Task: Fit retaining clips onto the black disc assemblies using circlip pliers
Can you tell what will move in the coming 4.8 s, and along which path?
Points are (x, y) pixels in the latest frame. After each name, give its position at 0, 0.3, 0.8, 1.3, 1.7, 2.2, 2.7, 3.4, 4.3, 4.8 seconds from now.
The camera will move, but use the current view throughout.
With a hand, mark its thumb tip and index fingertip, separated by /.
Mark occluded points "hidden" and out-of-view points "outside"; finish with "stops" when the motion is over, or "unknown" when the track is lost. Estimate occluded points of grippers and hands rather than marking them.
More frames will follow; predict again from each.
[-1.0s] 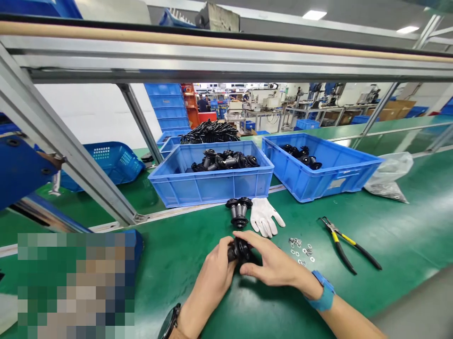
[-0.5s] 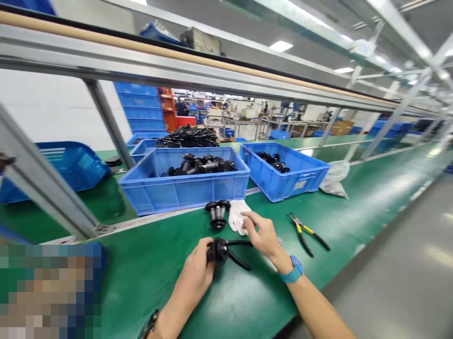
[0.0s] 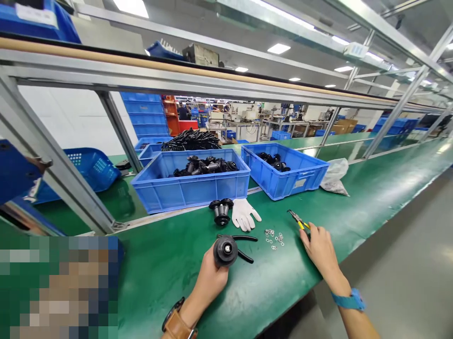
black disc assembly: (225, 250) (225, 259) (230, 267) (233, 269) (235, 269) (234, 267) (234, 267) (232, 266) (249, 270) (248, 267)
yellow-handled circlip pliers: (302, 224) (283, 268) (263, 277) (266, 278) (268, 277) (267, 280) (265, 274) (263, 276) (305, 236) (305, 236)
left hand: (229, 255)/(232, 245) (228, 264)/(226, 250) (236, 273)/(239, 271) (234, 279)/(241, 273) (234, 279)/(242, 272) (233, 278)/(240, 271) (234, 276)/(240, 270) (232, 275)/(238, 269) (243, 269)/(247, 270) (236, 267)/(245, 269)
right hand: (301, 229)/(305, 225) (280, 272)/(278, 260) (274, 285)/(267, 268) (279, 284)/(269, 270) (281, 280)/(272, 269) (281, 282)/(276, 283) (281, 282)/(268, 259) (274, 280)/(269, 273) (270, 258)/(254, 241) (263, 271)/(255, 239)

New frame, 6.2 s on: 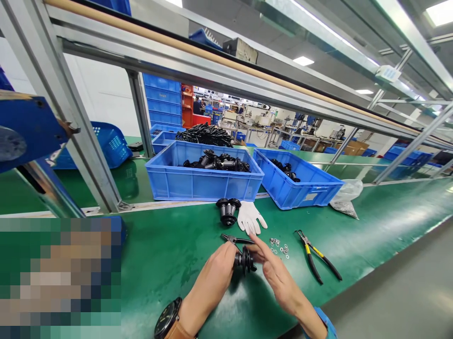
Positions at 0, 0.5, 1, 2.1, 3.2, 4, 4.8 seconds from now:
black disc assembly: (244, 260) (248, 262) (251, 269) (252, 271) (253, 275) stops
left hand: (224, 264)/(237, 265) (236, 266)/(241, 268) (241, 275)/(240, 275) (233, 276)/(239, 278) (239, 275)/(241, 279) (242, 281)/(241, 279) (245, 285)/(241, 283)
right hand: (263, 260)/(249, 237) (245, 281)/(245, 245) (247, 296)/(244, 251) (268, 270)/(261, 238) (263, 296)/(252, 258) (264, 295)/(252, 257) (257, 293)/(253, 257)

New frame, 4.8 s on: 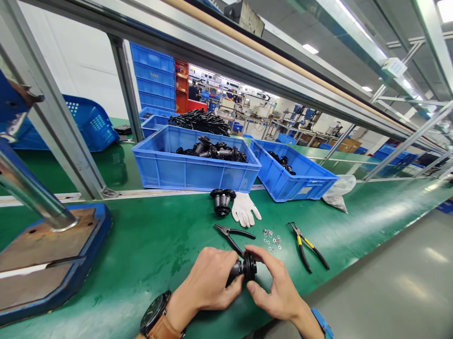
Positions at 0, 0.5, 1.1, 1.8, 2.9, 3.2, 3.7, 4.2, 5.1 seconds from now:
black disc assembly: (246, 267) (244, 270) (245, 270) (242, 262) (235, 249) (232, 244) (229, 238) (227, 238) (225, 226)
left hand: (237, 275)/(234, 273) (234, 277)/(230, 277) (233, 279)/(229, 278) (233, 268)/(231, 270) (228, 253)/(231, 252) (225, 249)/(228, 247) (221, 242)/(226, 235) (219, 240)/(224, 235) (215, 233)/(217, 224)
right hand: (249, 283)/(247, 248) (248, 286)/(245, 250) (248, 284)/(245, 252) (247, 269)/(243, 240) (245, 206)/(249, 203) (246, 207)/(249, 196) (247, 217)/(233, 210) (246, 224)/(229, 216) (221, 237)/(219, 214)

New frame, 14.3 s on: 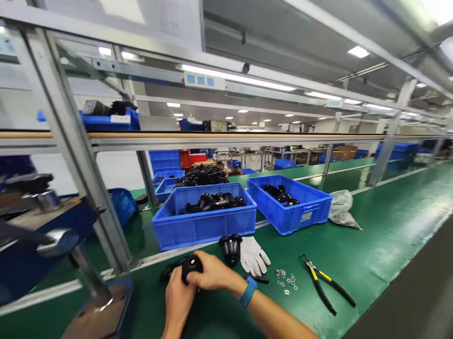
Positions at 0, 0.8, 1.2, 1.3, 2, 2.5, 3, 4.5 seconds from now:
black-handled circlip pliers: (258, 280) (258, 280) (258, 280) (258, 280) (249, 269) (258, 272) (257, 277) (261, 277)
black disc assembly: (192, 269) (179, 271) (225, 290) (228, 300) (217, 283) (217, 285) (221, 285) (217, 283)
left hand: (194, 275)/(192, 267) (192, 266)/(185, 270) (233, 293)/(226, 302) (237, 298)/(229, 307) (234, 280)/(224, 298) (233, 282)/(224, 303) (236, 282)/(226, 302) (230, 279)/(222, 296)
right hand: (193, 278)/(191, 265) (214, 284)/(214, 259) (308, 276)/(315, 266) (310, 281)/(317, 270) (249, 304)/(252, 274) (263, 299)/(257, 272) (272, 298)/(258, 281) (264, 267)/(264, 269)

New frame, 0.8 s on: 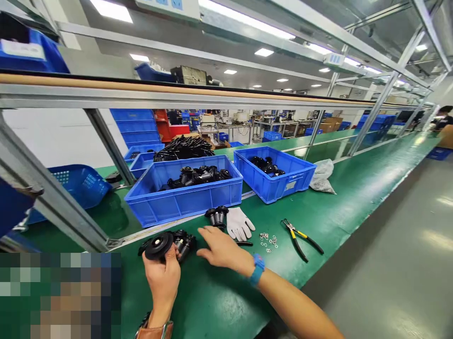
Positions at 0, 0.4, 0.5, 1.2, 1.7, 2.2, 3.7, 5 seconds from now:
black-handled circlip pliers: (243, 244) (243, 244) (243, 244) (233, 239) (241, 241) (240, 245) (244, 244) (260, 184)
white work glove: (239, 223) (239, 223) (239, 223) (239, 223) (239, 223) (239, 223) (242, 229) (254, 197)
black disc assembly: (159, 247) (210, 257) (213, 264) (201, 252) (202, 254) (205, 254) (202, 252) (200, 252)
left hand: (172, 241)/(166, 245) (217, 259)/(211, 266) (221, 262)/(214, 269) (218, 248)/(209, 263) (217, 250)/(209, 267) (220, 250)/(211, 267) (214, 248)/(208, 262) (215, 248)/(207, 262)
right hand: (199, 253)/(198, 231) (286, 237)/(293, 228) (288, 240)/(294, 231) (234, 264)/(236, 240) (246, 259)/(241, 238) (254, 257)/(242, 245) (248, 233)/(248, 234) (255, 189)/(258, 186)

